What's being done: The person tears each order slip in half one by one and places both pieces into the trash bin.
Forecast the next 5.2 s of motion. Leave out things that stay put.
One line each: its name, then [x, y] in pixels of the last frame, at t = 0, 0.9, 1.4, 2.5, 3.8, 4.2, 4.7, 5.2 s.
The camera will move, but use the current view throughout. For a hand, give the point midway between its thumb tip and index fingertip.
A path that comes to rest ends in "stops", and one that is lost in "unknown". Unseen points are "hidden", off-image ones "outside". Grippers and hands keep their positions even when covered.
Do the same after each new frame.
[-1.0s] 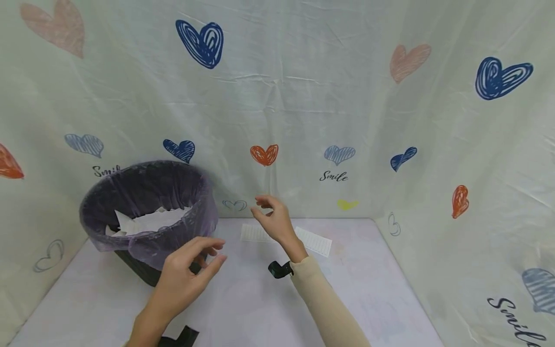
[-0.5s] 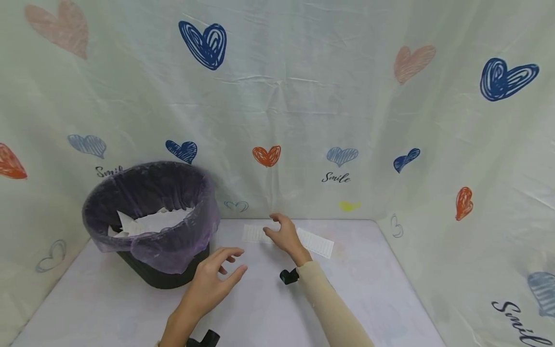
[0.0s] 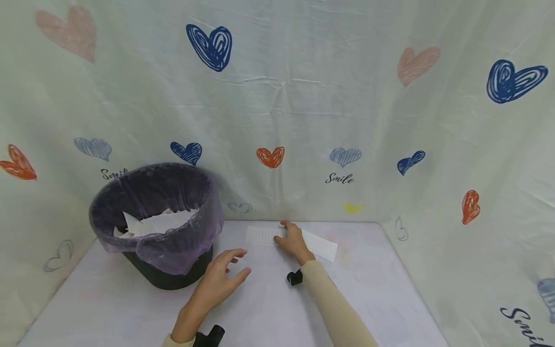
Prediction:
white lined order slip: [264, 235] [263, 247] [262, 267] [262, 291] [259, 304] [262, 305] [262, 303] [262, 290]
left hand: [245, 264] [243, 265] [243, 268] [252, 279] [255, 290] [257, 292] [255, 289] [243, 283]
right hand: [275, 232] [275, 245] [273, 262] [270, 283] [258, 292] [260, 293] [261, 289] [275, 280]

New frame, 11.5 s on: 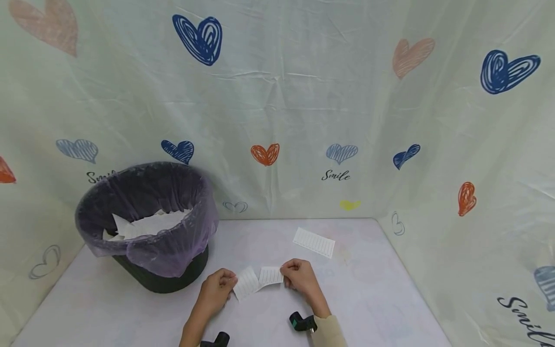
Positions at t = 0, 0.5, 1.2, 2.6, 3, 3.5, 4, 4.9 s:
white lined order slip: [260, 280] [263, 278] [278, 275] [275, 276] [279, 271] [279, 252] [270, 229] [226, 191]
half of a white lined order slip: hidden hidden [244, 286] [248, 289] [250, 289] [252, 283] [238, 274] [146, 236]
left hand: [232, 282] [232, 282] [231, 283] [233, 282] [235, 278] [240, 274] [219, 259] [122, 218]
right hand: [278, 273] [279, 272] [284, 270] [284, 271] [287, 262] [288, 243] [278, 219] [232, 177]

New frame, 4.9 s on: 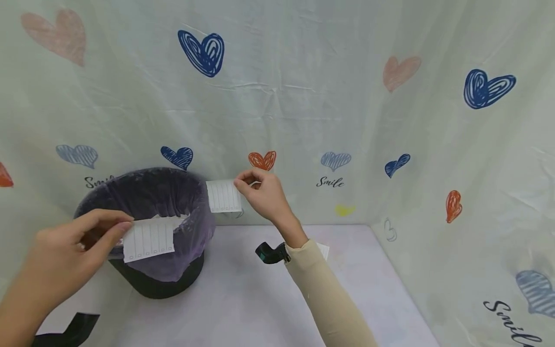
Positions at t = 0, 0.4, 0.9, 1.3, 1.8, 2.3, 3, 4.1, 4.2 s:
white lined order slip: [225, 196] [208, 192] [199, 188] [191, 189] [184, 193] [183, 194] [180, 196] hidden hidden
half of a white lined order slip: [148, 239] [134, 228] [128, 217] [127, 215] [124, 219] [125, 224] hidden hidden hidden
left hand: [125, 222] [104, 217] [97, 204] [97, 203] [93, 207] [100, 208] [104, 210] stops
right hand: [231, 183] [215, 178] [205, 174] [197, 177] [189, 182] [189, 183] [186, 185] [182, 190] [186, 190]

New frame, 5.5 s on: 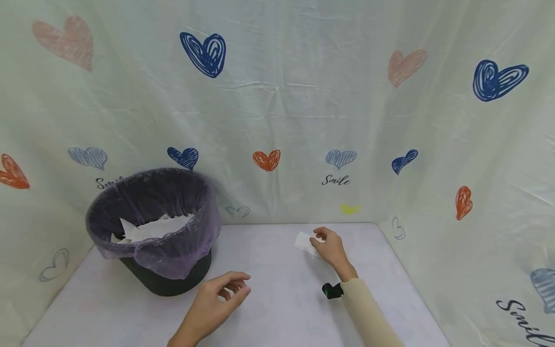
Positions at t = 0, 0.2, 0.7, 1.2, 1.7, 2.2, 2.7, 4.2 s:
white lined order slip: [310, 245] [310, 245] [313, 244] [314, 247] [296, 261] [275, 275] [263, 283] [254, 291]
left hand: [246, 287] [252, 290] [259, 288] [272, 290] [274, 283] [262, 274] [256, 270] [252, 283]
right hand: [310, 238] [319, 240] [324, 247] [325, 251] [302, 255] [276, 269] [263, 278] [258, 283]

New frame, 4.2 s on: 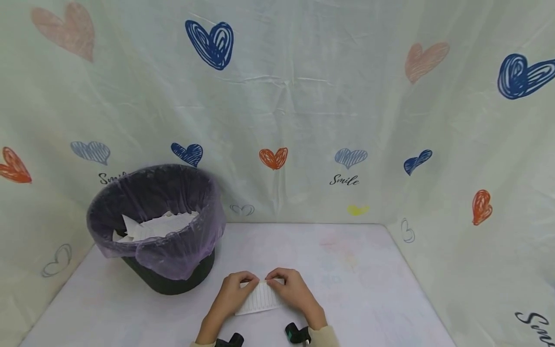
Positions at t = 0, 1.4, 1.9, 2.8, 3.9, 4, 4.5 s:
white lined order slip: [259, 298] [261, 293] [261, 290] [261, 286] stops
left hand: [256, 284] [246, 287] [245, 285] [241, 281] stops
right hand: [263, 284] [275, 280] [276, 279] [278, 278] [281, 276] stops

